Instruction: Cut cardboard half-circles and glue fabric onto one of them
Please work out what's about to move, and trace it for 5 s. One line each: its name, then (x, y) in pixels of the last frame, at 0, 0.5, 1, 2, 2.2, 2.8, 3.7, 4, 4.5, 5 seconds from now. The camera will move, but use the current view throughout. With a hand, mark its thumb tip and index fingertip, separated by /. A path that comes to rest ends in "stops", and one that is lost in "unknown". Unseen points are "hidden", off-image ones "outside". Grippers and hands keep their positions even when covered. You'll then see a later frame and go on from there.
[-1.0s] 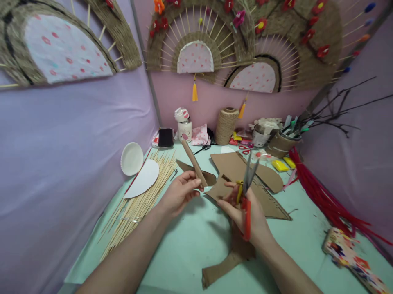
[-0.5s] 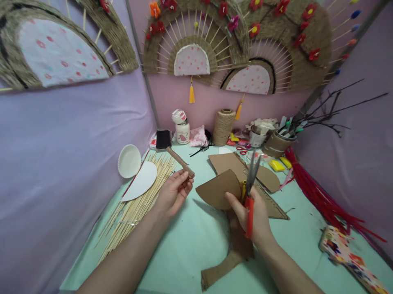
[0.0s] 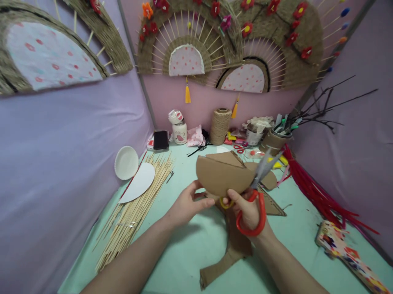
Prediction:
red and yellow scissors: (252, 191) (252, 189) (247, 189) (218, 205) (219, 204) (221, 204) (223, 205) (230, 201) (234, 191) (240, 187)
cardboard half-circle: (222, 176) (199, 181) (204, 189) (180, 172) (182, 173) (184, 175) (186, 175) (183, 173) (208, 212) (213, 190)
short cardboard strip: (186, 166) (196, 170) (206, 174) stops
left hand: (214, 198)/(211, 182) (202, 186)/(201, 175) (201, 190)/(204, 182) (196, 182)/(194, 180) (198, 183)/(196, 181) (200, 184)/(199, 181) (202, 184)/(200, 181) (202, 184)/(202, 182) (202, 187)/(197, 170) (208, 187)/(210, 186)
right hand: (229, 189)/(229, 188) (230, 185)/(232, 188) (227, 191)/(232, 190) (210, 210)/(219, 205) (211, 209)/(221, 206) (213, 208)/(223, 207) (217, 207)/(229, 210) (217, 198)/(226, 209) (217, 203)/(226, 200) (219, 193)/(229, 193)

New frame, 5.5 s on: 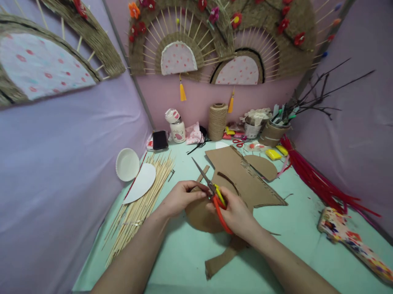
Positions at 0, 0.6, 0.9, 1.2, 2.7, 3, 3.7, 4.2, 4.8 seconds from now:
red and yellow scissors: (215, 194) (230, 191) (229, 192) (236, 187) (306, 200) outside hidden (326, 214) (289, 204)
cardboard half-circle: (203, 214) (206, 197) (204, 195) (205, 202) (281, 192) (363, 188) hidden (293, 206) (270, 195)
large cardboard sheet: (239, 180) (239, 180) (239, 180) (239, 180) (239, 180) (239, 180) (239, 180) (239, 180) (233, 192)
short cardboard strip: (203, 174) (203, 174) (203, 174) (203, 174) (198, 172) (220, 158) outside hidden hidden
left hand: (207, 193)/(208, 189) (200, 182)/(202, 178) (197, 181)/(197, 180) (199, 183)/(199, 182) (190, 168)/(189, 169) (203, 165)/(205, 160) outside (218, 220)/(210, 207) (259, 234)/(245, 218)
right hand: (212, 204)/(215, 201) (220, 198)/(225, 195) (225, 204)/(229, 198) (223, 200)/(228, 196) (279, 194)/(282, 193) (363, 196)/(363, 195) unknown

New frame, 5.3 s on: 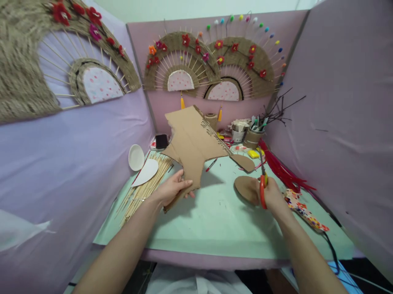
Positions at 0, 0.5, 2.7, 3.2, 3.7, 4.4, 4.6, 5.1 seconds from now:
red and yellow scissors: (263, 180) hidden (225, 200) (220, 195) (215, 194) (242, 203) (294, 196) (243, 211)
large cardboard sheet: (193, 143) (222, 141) (240, 153) (241, 150) (228, 158) (205, 165) stops
curved cardboard offcut: hidden hidden hidden hidden hidden (205, 223) (279, 272) hidden
left hand: (196, 182)/(194, 176) (199, 190)/(199, 191) (194, 173)/(193, 171) (195, 174)/(193, 171) (192, 180)/(192, 178) (214, 220)/(213, 216) outside (186, 166)/(183, 165)

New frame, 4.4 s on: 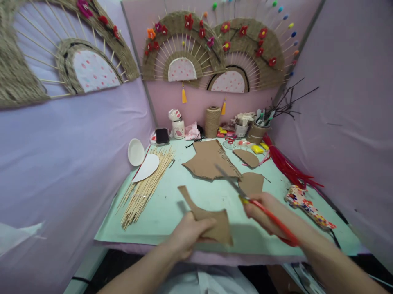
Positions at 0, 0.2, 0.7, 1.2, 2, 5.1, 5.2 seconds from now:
red and yellow scissors: (249, 200) (313, 196) (249, 209) (233, 213) (239, 214) (249, 155) (248, 160)
large cardboard sheet: (209, 161) (209, 161) (209, 161) (212, 161) (230, 144) (213, 152) (217, 141)
curved cardboard offcut: (209, 220) (285, 270) hidden hidden hidden hidden hidden
left hand: (218, 218)/(216, 213) outside (187, 162)/(184, 161) (198, 158)/(195, 159) (203, 171)/(202, 155) (194, 191)/(181, 175) (197, 199)/(182, 175)
right hand: (236, 206)/(251, 217) (311, 204)/(314, 227) (252, 205)/(240, 223) (231, 209)/(226, 228) (235, 215)/(240, 230) (232, 156)/(236, 158) (229, 156)/(230, 160)

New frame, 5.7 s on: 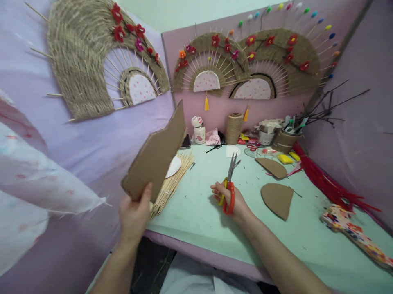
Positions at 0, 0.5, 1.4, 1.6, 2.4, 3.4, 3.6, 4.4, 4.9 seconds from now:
red and yellow scissors: (229, 185) (230, 186) (217, 176) (217, 169) hidden (299, 100) (284, 122) (302, 174) (280, 159)
cardboard half-circle: (272, 167) (272, 167) (272, 167) (272, 167) (272, 167) (272, 167) (272, 167) (254, 164) (241, 162)
left hand: (150, 183)/(147, 181) (149, 177)/(145, 177) (215, 188)/(214, 174) (209, 176)/(210, 170) (246, 184)/(254, 174) (246, 184)/(257, 184) (248, 185)/(257, 183) unknown
right hand: (214, 182)/(218, 187) (216, 185)/(222, 190) (210, 182)/(211, 183) (212, 178)/(212, 179) unknown

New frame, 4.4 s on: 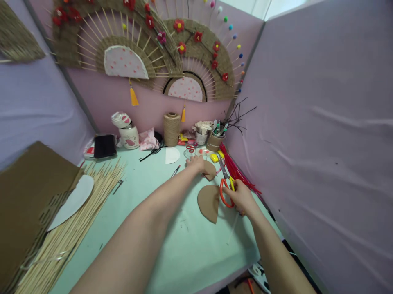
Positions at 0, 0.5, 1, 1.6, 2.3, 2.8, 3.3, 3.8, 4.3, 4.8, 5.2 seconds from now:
red and yellow scissors: (226, 180) (211, 164) (202, 163) stops
cardboard half-circle: (209, 202) (209, 202) (209, 203) (168, 198) (167, 196) (166, 195) (164, 193) (162, 197) (160, 194) (156, 196) (163, 185)
cardboard half-circle: (192, 170) (180, 171) (160, 190) (157, 190) (168, 189) (168, 189) hidden hidden hidden hidden (166, 189)
right hand: (224, 186)/(231, 187) (211, 165)/(215, 165) (207, 202)/(209, 185) (181, 183)/(184, 184) (174, 194)/(178, 184) (170, 199)/(173, 183) (172, 196)/(175, 180) (173, 194)/(172, 178) (173, 193)/(174, 176) (168, 198)/(158, 190) (164, 197)/(165, 189)

